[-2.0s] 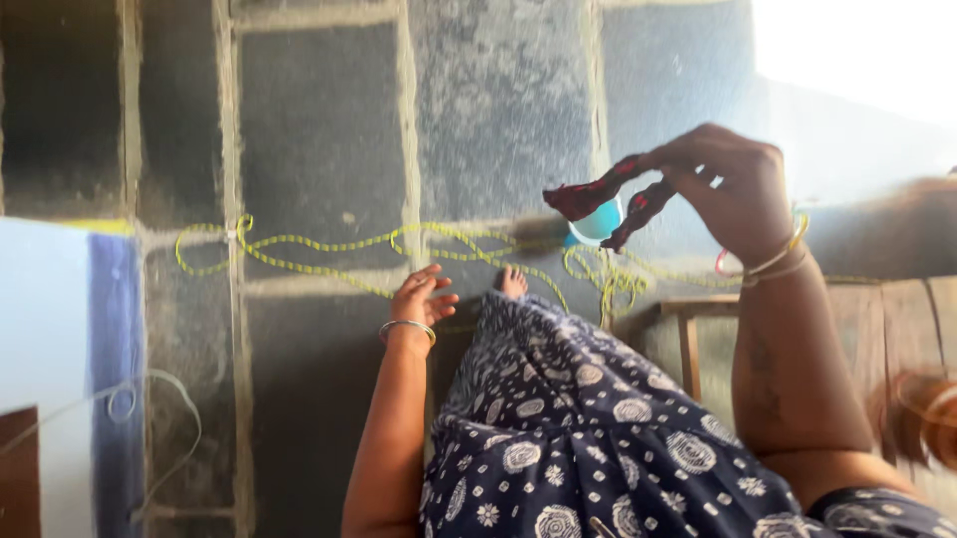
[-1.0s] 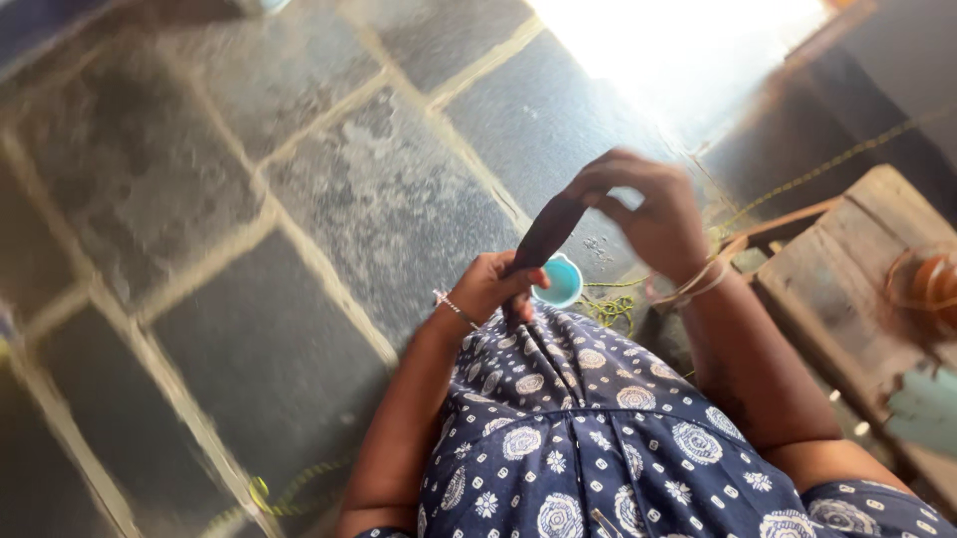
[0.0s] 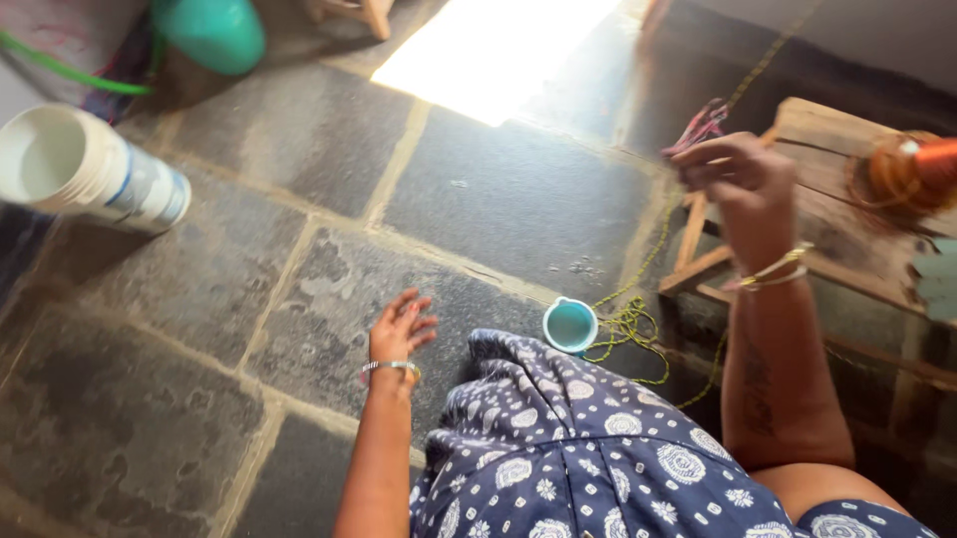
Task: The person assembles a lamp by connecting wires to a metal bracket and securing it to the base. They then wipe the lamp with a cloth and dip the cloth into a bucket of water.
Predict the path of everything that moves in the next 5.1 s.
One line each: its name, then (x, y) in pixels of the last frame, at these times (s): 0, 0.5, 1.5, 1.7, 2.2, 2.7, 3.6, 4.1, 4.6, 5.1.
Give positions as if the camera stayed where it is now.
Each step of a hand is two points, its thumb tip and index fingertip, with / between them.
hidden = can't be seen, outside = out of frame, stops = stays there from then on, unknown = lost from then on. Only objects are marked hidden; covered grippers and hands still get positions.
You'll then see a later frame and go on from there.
dark red patterned cloth: (698, 131) (667, 249) (878, 256) (921, 367) (703, 405) (586, 419) (583, 420) (574, 409) (571, 417) (571, 426)
left hand: (413, 307)/(414, 291) (693, 231)/(698, 203) (650, 198)/(645, 209) (617, 233)/(609, 245) (600, 348)/(597, 358) (563, 418)/(565, 420) (558, 416)/(550, 424) (542, 410)/(539, 422) (546, 414)/(541, 424) (576, 434)/(565, 433)
right hand: (696, 172)/(685, 154) (710, 224)/(703, 209) outside (939, 397)/(935, 389) (718, 438)/(717, 427) (573, 427)/(582, 419) (573, 418)/(575, 416) (612, 415)/(609, 407) (615, 427)/(610, 423) (582, 416)/(569, 425)

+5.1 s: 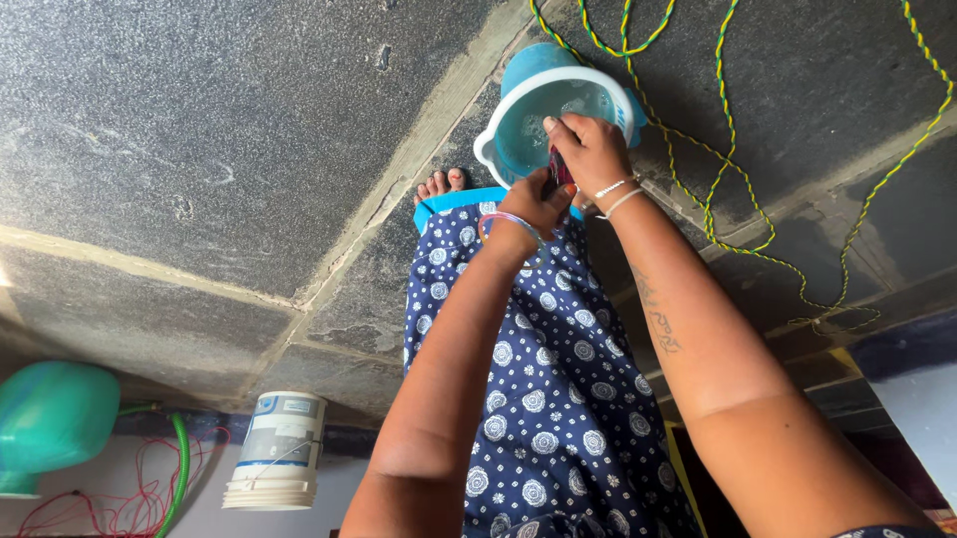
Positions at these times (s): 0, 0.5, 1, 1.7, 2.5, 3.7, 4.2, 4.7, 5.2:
dark red patterned cloth: (559, 166) (557, 156) (560, 166) (563, 162) (542, 175) (531, 189) (473, 355) (414, 467) outside
left hand: (574, 185)/(565, 191) (559, 176)/(553, 178) (574, 181)/(565, 182) (544, 171)/(544, 153) (550, 184)/(545, 183) (516, 186)/(514, 166) (484, 385)/(463, 360) (341, 452)/(366, 436) outside/(335, 530)
right hand: (550, 122)/(558, 141) (547, 107)/(544, 139) (563, 117)/(561, 147) (562, 139)/(564, 158) (542, 147)/(556, 158) (543, 168)/(531, 190) (486, 328)/(472, 339) (488, 510)/(471, 488) outside

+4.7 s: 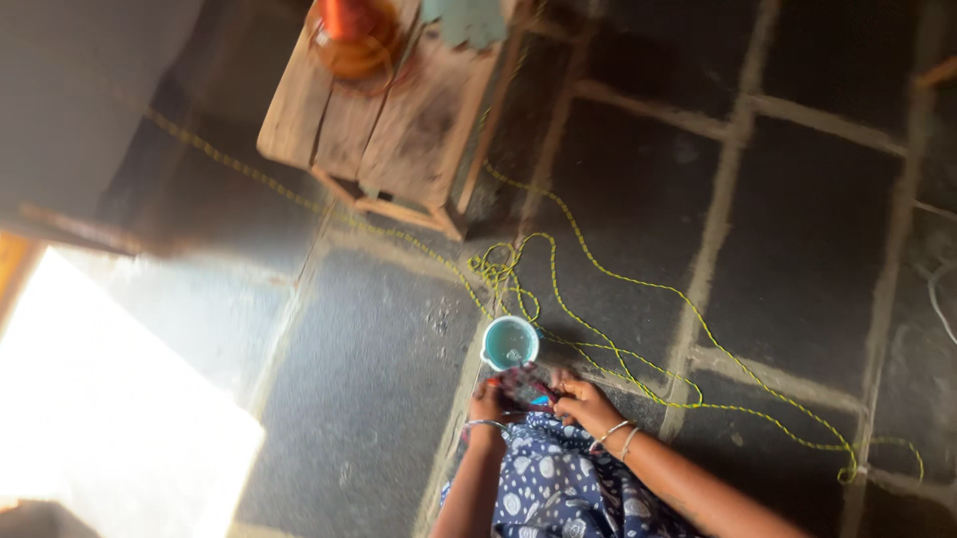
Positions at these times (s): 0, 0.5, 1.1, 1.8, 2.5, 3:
dark red patterned cloth: (523, 386) (538, 352) (569, 307) (602, 288) (546, 298) (556, 288)
left hand: (498, 377)/(507, 379) (492, 363)/(495, 355) (515, 317)/(538, 334) (586, 284)/(583, 283) (514, 253)/(522, 256) (520, 237)/(502, 215)
right hand: (553, 403)/(547, 399) (580, 340)/(571, 342) (596, 318)/(586, 311) (620, 292)/(619, 288) (567, 315)/(566, 311) (625, 297)/(617, 301)

